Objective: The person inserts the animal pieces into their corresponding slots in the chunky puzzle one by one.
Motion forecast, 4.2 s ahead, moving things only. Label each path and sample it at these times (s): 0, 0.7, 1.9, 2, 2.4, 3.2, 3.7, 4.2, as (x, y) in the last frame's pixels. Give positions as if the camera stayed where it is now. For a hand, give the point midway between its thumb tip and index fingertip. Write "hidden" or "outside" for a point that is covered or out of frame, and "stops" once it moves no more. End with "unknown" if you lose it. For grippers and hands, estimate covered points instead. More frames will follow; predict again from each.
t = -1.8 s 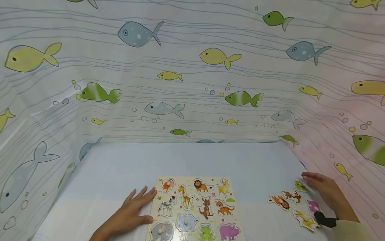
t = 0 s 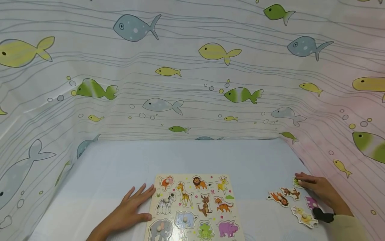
green frog puzzle piece: (298, 181) (295, 176) (266, 179) (265, 179) (258, 183) (246, 189) (239, 194) (231, 201)
right hand: (293, 181) (291, 174) (263, 178) (262, 179) (255, 183) (242, 189) (235, 193) (227, 200)

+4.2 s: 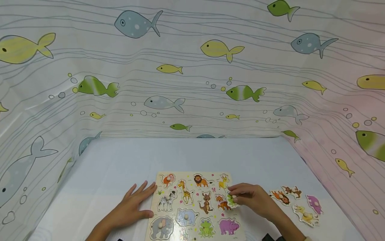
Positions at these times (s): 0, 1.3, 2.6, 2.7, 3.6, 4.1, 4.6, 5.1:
green frog puzzle piece: (232, 199) (213, 213) (206, 224) (206, 225) (206, 227) stops
right hand: (228, 199) (209, 212) (202, 225) (202, 226) (202, 230) stops

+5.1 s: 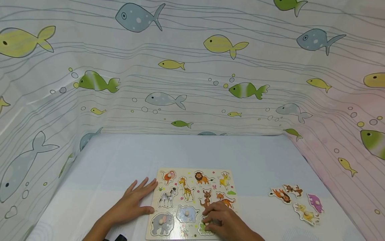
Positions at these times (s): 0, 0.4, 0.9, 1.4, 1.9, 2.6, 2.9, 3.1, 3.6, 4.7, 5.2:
yellow goat puzzle piece: (307, 214) (307, 214) (307, 214) (307, 214) (307, 214) (307, 214) (307, 214) (307, 214) (303, 212) (304, 211) (298, 196)
right hand: (201, 229) (201, 228) (199, 224) (208, 211) (240, 194) (297, 195) (306, 208) (306, 211) (304, 212) (304, 212) (299, 198)

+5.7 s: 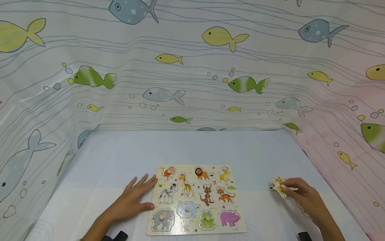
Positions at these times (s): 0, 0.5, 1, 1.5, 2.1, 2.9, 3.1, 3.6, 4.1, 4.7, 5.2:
yellow goat puzzle piece: (279, 186) (260, 180) (243, 178) (231, 175) (226, 173) stops
right hand: (280, 186) (260, 180) (242, 178) (229, 175) (224, 171) (222, 173) (222, 173) (221, 176) (222, 177) (221, 176) (221, 174)

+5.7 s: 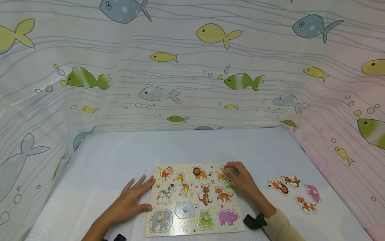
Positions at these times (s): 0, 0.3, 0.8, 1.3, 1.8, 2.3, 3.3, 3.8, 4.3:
right hand: (222, 169) (225, 166) (246, 165) (276, 169) (279, 174) (279, 179) (276, 188) (276, 188) (278, 183)

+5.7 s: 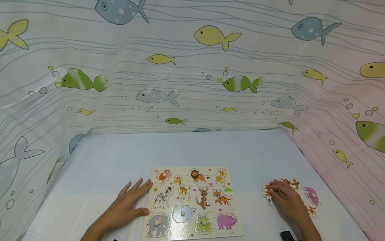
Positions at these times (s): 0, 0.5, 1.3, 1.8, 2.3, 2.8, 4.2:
orange lion puzzle piece: (270, 192) (270, 191) (269, 190) (266, 188) (254, 184) (236, 176) (203, 172)
right hand: (266, 191) (266, 189) (268, 186) (263, 186) (252, 184) (233, 176) (198, 172)

